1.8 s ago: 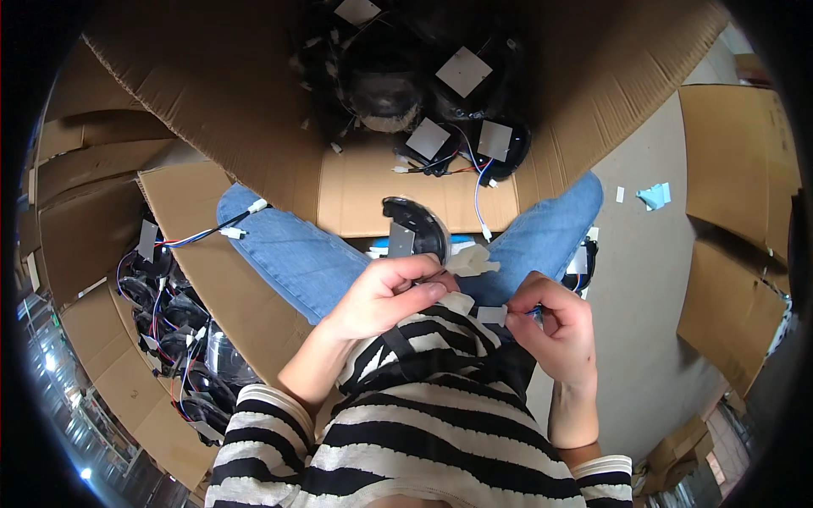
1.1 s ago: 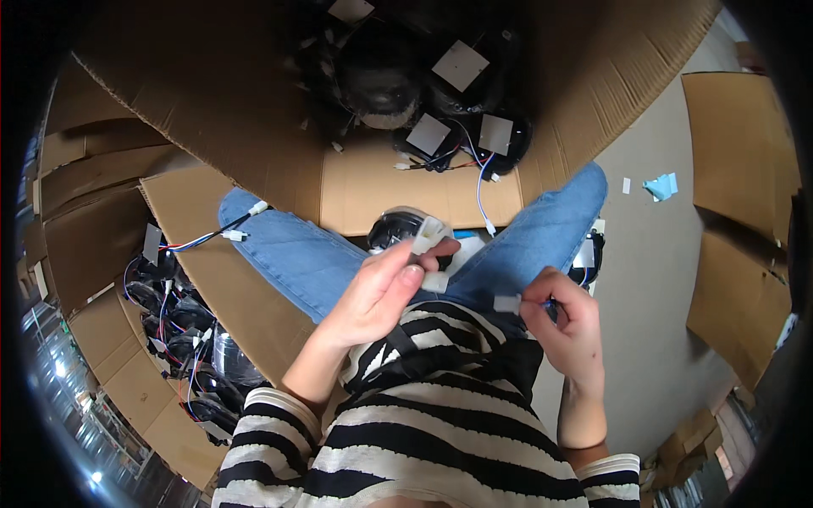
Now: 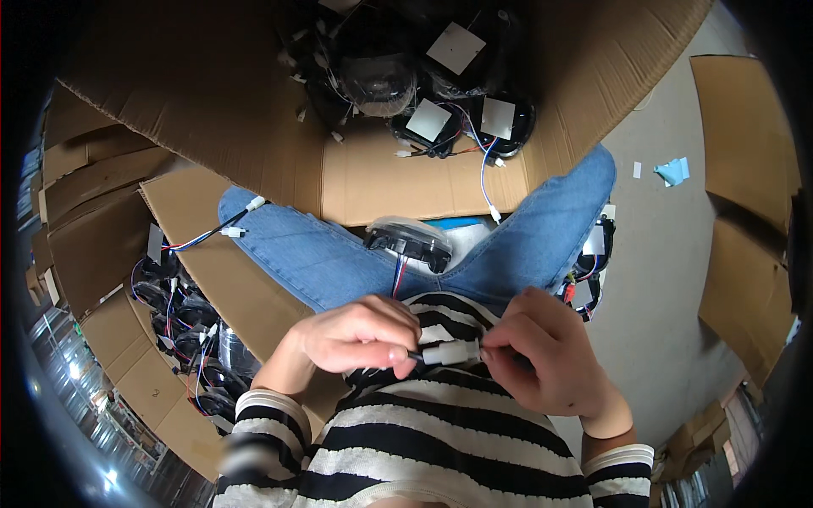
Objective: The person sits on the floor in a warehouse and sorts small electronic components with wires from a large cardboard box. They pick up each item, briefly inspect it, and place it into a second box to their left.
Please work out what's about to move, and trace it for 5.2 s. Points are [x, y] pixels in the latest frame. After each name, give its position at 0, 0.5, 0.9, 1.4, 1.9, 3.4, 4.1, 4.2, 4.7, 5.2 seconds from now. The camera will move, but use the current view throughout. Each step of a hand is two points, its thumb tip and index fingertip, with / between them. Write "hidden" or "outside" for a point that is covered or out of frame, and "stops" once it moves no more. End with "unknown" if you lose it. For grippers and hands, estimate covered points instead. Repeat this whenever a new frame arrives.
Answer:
white test plug with wires: [467, 351] [499, 336] [509, 330] [529, 305] [531, 288] [521, 289] [464, 342] [466, 338] [531, 327] [512, 330]
black lamp with wires: [408, 244] [206, 362] [202, 402] hidden hidden hidden hidden hidden hidden hidden
black lamp with wires: [503, 123] [503, 123] [503, 123] [503, 123] [495, 125] [357, 178] [396, 265] [399, 267] [407, 245] [406, 242]
left hand: [403, 358]/[395, 368] [195, 503]/[197, 495] [312, 309]/[308, 291] [474, 168]/[491, 187] [451, 140]/[456, 143] [426, 308]/[452, 270] [441, 358]/[429, 354] [444, 355]/[441, 353] [419, 321]/[434, 306] [407, 323]/[425, 304]
right hand: [491, 348]/[496, 345] [520, 331]/[523, 327] [529, 328]/[534, 326] [545, 310]/[545, 303] [548, 289]/[547, 286] [529, 290]/[532, 283] [487, 350]/[490, 338] [492, 350]/[492, 337] [544, 323]/[546, 321] [536, 332]/[537, 326]

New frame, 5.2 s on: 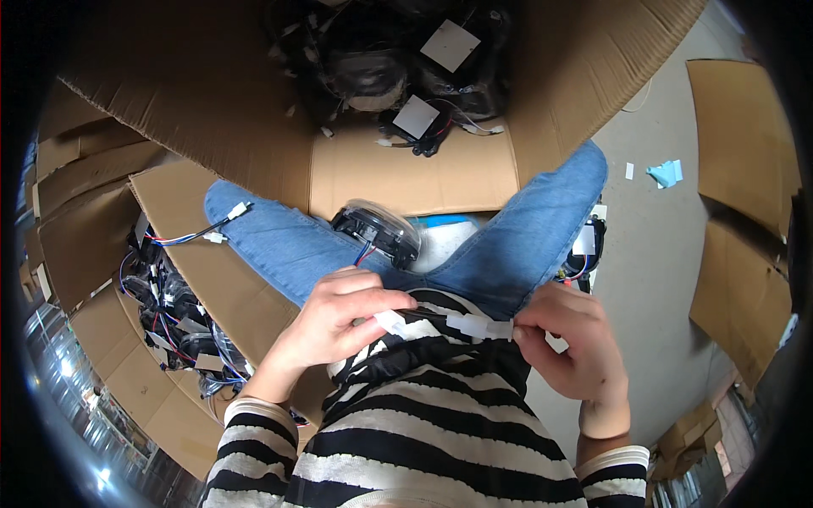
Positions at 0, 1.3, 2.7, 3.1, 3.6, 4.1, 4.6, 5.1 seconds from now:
white test plug with wires: [499, 330] [504, 298] [490, 279] [487, 281] [470, 304] [495, 319] [476, 325] [518, 310]
black lamp with wires: [417, 122] [420, 123] [417, 146] [422, 158] [386, 171] [387, 225] [412, 232] [411, 232]
left hand: [391, 321]/[409, 302] [402, 138]/[404, 124] [443, 137]/[439, 126] [437, 145]/[432, 146] [423, 170]/[433, 158] [401, 270]/[417, 276] [417, 318]/[418, 327] [396, 299]/[421, 299]
right hand: [523, 333]/[525, 327] [524, 299]/[520, 299] [508, 283]/[504, 280] [508, 286]/[502, 281] [489, 309]/[489, 304] [512, 321]/[512, 317] [496, 329]/[499, 324] [535, 313]/[537, 310]

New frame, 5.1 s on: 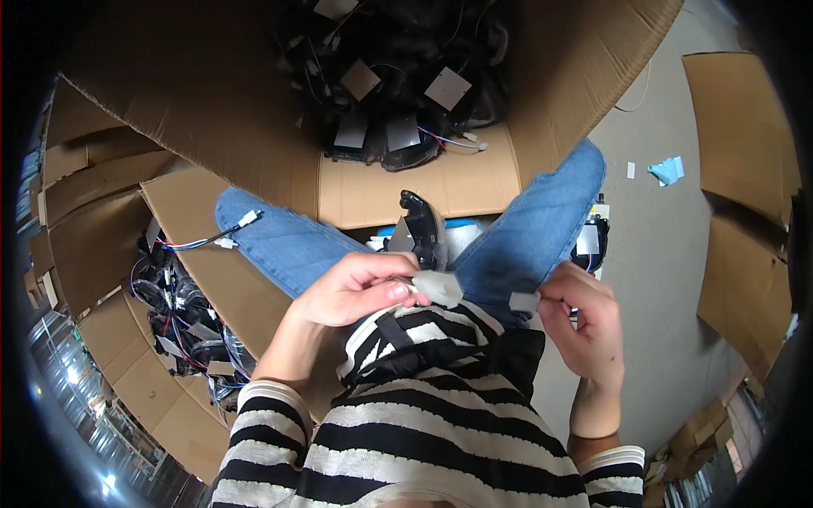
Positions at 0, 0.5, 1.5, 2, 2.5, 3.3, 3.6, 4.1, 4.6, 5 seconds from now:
white test plug with wires: [523, 302] [505, 331] [502, 301] [482, 298] [499, 291] [468, 300] [477, 310] [487, 318] [526, 316] [462, 346]
black lamp with wires: [419, 232] [403, 229] [409, 236] [157, 389] hidden hidden hidden hidden hidden hidden
black lamp with wires: [406, 140] [406, 140] [406, 140] [406, 140] [408, 137] [418, 184] [361, 209] [413, 246] [404, 242] [442, 262]
left hand: [406, 294]/[430, 294] [408, 313]/[436, 303] [377, 327]/[400, 324] [162, 415]/[152, 400] [424, 147]/[427, 138] [432, 195]/[451, 184] [420, 249]/[442, 223] [424, 289]/[445, 293] [408, 334]/[425, 371] [430, 365]/[439, 397]
right hand: [540, 305]/[542, 302] [523, 329]/[524, 324] [532, 295]/[532, 293] [501, 302]/[500, 298] [518, 292]/[514, 289] [489, 300]/[488, 296] [498, 314]/[497, 307] [507, 317]/[506, 311] [544, 313]/[544, 307] [484, 346]/[486, 343]

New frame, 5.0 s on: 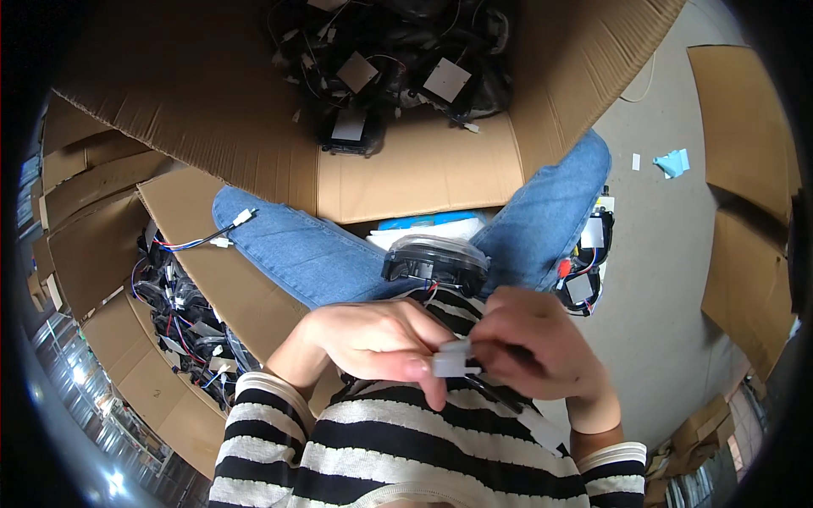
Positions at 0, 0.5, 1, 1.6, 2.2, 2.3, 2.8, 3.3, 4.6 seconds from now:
white test plug with wires: [457, 349] [469, 358] [525, 305] [531, 324] [522, 328] [539, 338] [522, 366] [508, 348] [504, 290]
black lamp with wires: [436, 263] [413, 257] [422, 257] [414, 218] [415, 226] [416, 222] [418, 237] [405, 244] hidden
left hand: [423, 371]/[435, 400] [421, 365]/[429, 388] [446, 365]/[460, 346] [410, 293]/[422, 290] [416, 317]/[420, 312] [411, 309]/[415, 306] [404, 329]/[411, 321] [411, 344]/[417, 335] [365, 83]/[364, 72]
right hand: [480, 349]/[482, 346] [487, 358]/[495, 353] [539, 315]/[544, 311] [548, 322]/[552, 317] [547, 335]/[550, 331] [550, 342]/[556, 336] [539, 360]/[544, 354] [530, 353]/[534, 351] [521, 296]/[519, 291]

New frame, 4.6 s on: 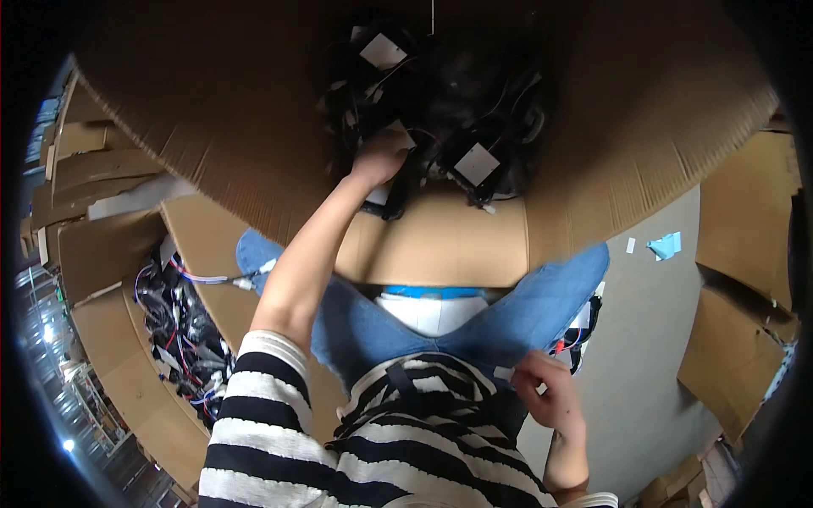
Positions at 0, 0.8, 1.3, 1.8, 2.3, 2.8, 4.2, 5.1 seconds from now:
white test plug with wires: [503, 373] [475, 374] [480, 398] [467, 405] [502, 408] [490, 418] [527, 377] [510, 376]
black lamp with wires: [395, 141] [397, 233] [417, 352] [435, 370] [431, 367] [445, 361] hidden hidden
black lamp with wires: [476, 165] [476, 165] [476, 165] [476, 165] [476, 165] [476, 165] [478, 169] [448, 257]
left hand: [404, 152]/[404, 140] [400, 229]/[406, 225] [423, 349]/[439, 339] [435, 407]/[433, 404] [428, 379]/[445, 361] [422, 400]/[431, 398] [472, 185]/[466, 167] [475, 262]/[489, 256]
right hand: [517, 379]/[516, 376] [492, 381]/[490, 376] [495, 401]/[497, 398] [485, 408]/[489, 409] [517, 407]/[519, 408] [512, 417]/[511, 417] [540, 381]/[540, 378] [525, 378]/[525, 374]

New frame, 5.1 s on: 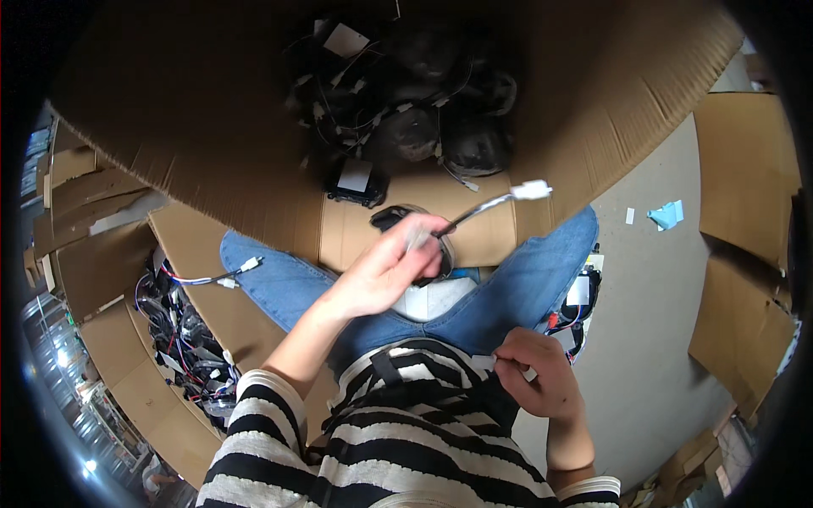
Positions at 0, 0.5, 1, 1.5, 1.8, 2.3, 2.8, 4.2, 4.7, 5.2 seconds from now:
white test plug with wires: [484, 362] [425, 381] [430, 334] [488, 371] [473, 378] [466, 358] [496, 352] [485, 306] [478, 304] [464, 323]
black lamp with wires: [413, 239] [359, 300] [360, 302] [382, 310] [384, 297] [376, 292] [277, 347] hidden hidden hidden
black lamp with wires: [356, 179] [356, 179] [356, 179] [356, 179] [356, 179] [356, 179] [356, 179] [405, 202] [408, 196] [355, 174]
left hand: [433, 241]/[453, 233] [407, 313]/[412, 279] [419, 301]/[425, 276] [396, 338]/[413, 324] [395, 340]/[410, 327] [392, 345]/[407, 331] [177, 452]/[171, 430] [390, 181]/[377, 171] [377, 164]/[373, 167] [337, 185]/[348, 174]
right hand: [501, 363]/[500, 360] [446, 385]/[449, 385] [452, 345]/[457, 345] [502, 371]/[502, 372] [488, 378]/[487, 379] [487, 367]/[486, 365] [510, 358]/[507, 361] [501, 310]/[494, 312] [497, 308]/[489, 308] [479, 327]/[477, 323]

